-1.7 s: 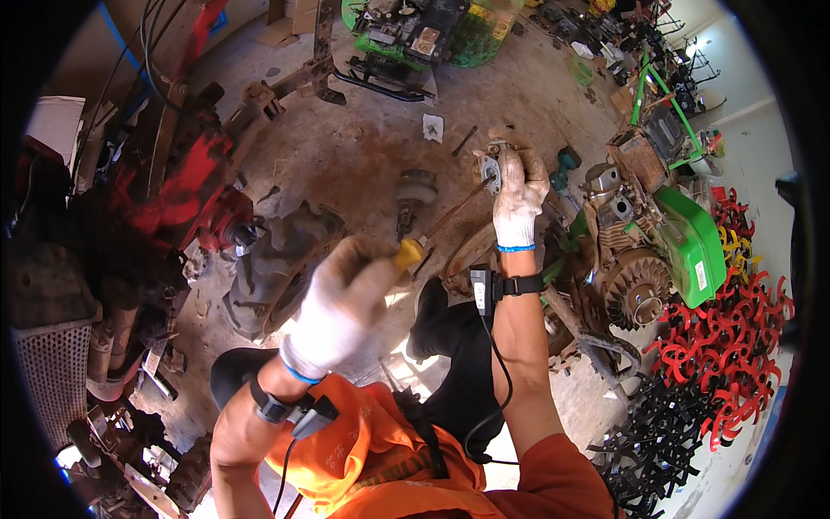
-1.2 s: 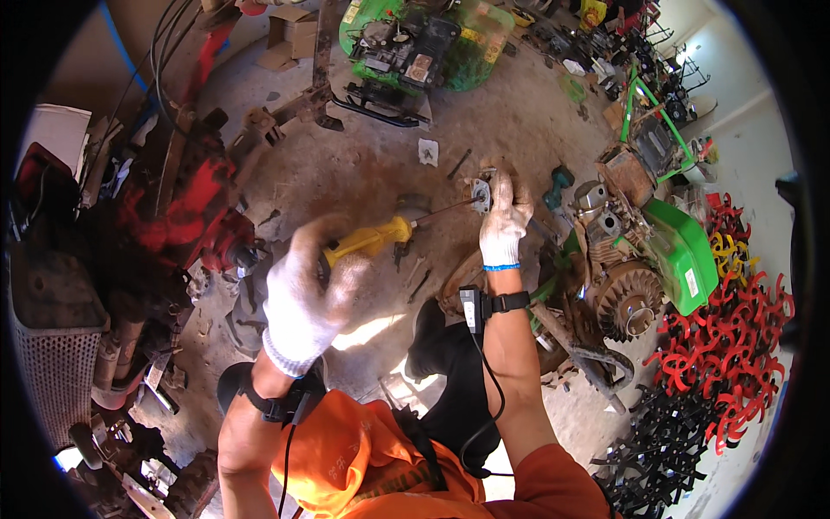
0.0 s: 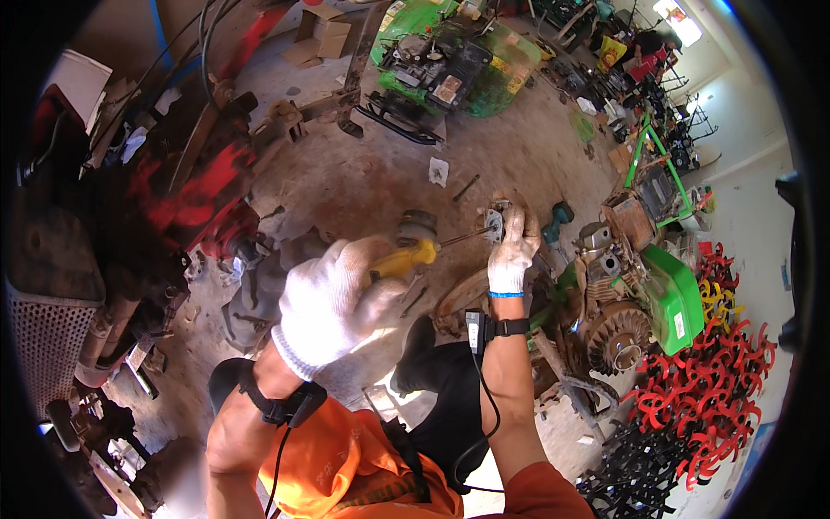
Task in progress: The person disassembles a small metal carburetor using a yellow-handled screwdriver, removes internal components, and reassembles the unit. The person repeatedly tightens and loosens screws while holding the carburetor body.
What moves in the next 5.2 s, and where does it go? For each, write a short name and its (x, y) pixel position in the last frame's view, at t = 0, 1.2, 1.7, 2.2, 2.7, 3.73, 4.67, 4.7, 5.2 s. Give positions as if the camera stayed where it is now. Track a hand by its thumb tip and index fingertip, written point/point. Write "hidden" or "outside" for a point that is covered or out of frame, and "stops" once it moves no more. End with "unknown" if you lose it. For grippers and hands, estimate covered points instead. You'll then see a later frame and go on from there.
yellow-handled screwdriver: (432, 248) (428, 254) (425, 254) (424, 254) (425, 254) (412, 277) (410, 265) stops
left hand: (386, 289)/(378, 251) (393, 292)/(384, 249) (393, 287)/(383, 248) (389, 292)/(381, 249) (386, 284)/(376, 245) (385, 316)/(374, 283) (373, 295)/(357, 266) (372, 293)/(357, 265) (366, 286)/(356, 270)
right hand: (517, 208)/(510, 196) (523, 208)/(512, 205) (516, 210)/(511, 201) (519, 212)/(514, 203) (520, 212)/(517, 202) (497, 210)/(492, 198) (514, 207)/(505, 194) stops

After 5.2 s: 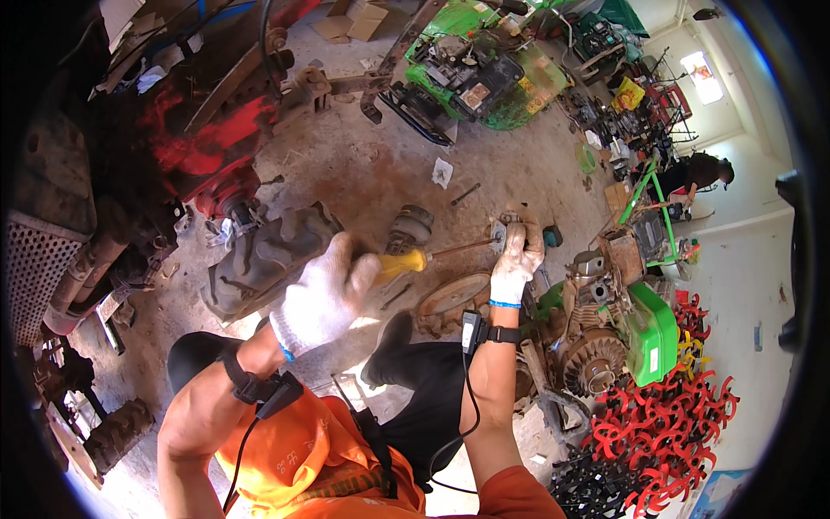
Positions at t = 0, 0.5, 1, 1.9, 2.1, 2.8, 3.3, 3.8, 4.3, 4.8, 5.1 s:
yellow-handled screwdriver: (425, 258) (428, 260) (428, 262) (429, 262) (426, 261) (425, 260) (427, 258) (429, 273) (431, 277) stops
left hand: (374, 271)/(363, 253) (380, 274)/(370, 269) (376, 274)/(367, 266) (376, 277)/(373, 269) (382, 282)/(369, 261) (374, 258)/(371, 259) (372, 254)/(372, 258) (388, 288)/(383, 290) (395, 295)/(391, 306) (399, 301)/(395, 307) (402, 297)/(395, 310)
right hand: (518, 223)/(516, 208) (527, 229)/(522, 210) (525, 229)/(520, 209) (527, 231)/(525, 210) (525, 231)/(522, 209) (526, 225)/(521, 211) (527, 231)/(521, 213) (530, 234)/(523, 213) (529, 232)/(521, 219) (530, 233)/(519, 221) (531, 238)/(520, 222)

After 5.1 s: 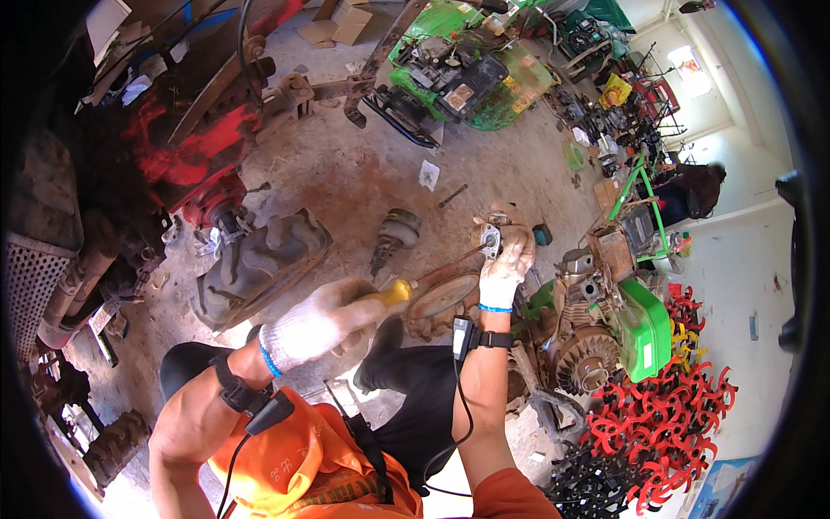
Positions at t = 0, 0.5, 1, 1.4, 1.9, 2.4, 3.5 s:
yellow-handled screwdriver: (411, 285) (407, 284) (394, 270) (394, 272) (368, 223) (360, 231) (385, 220)
small metal carburetor: (493, 235) (495, 234) (464, 244) (465, 243) (382, 292) hidden (396, 288)
left hand: (387, 303)/(381, 316) (378, 301)/(377, 312) (361, 294)/(364, 286) (360, 294)/(360, 284) (335, 249)/(339, 248) (328, 262)/(327, 257) (371, 261)/(363, 245)
right hand: (518, 239)/(506, 223) (522, 237)/(509, 218) (467, 236)/(479, 219) (492, 226)/(472, 216) (384, 273)/(378, 277) (342, 316)/(346, 323) (419, 249)/(386, 241)

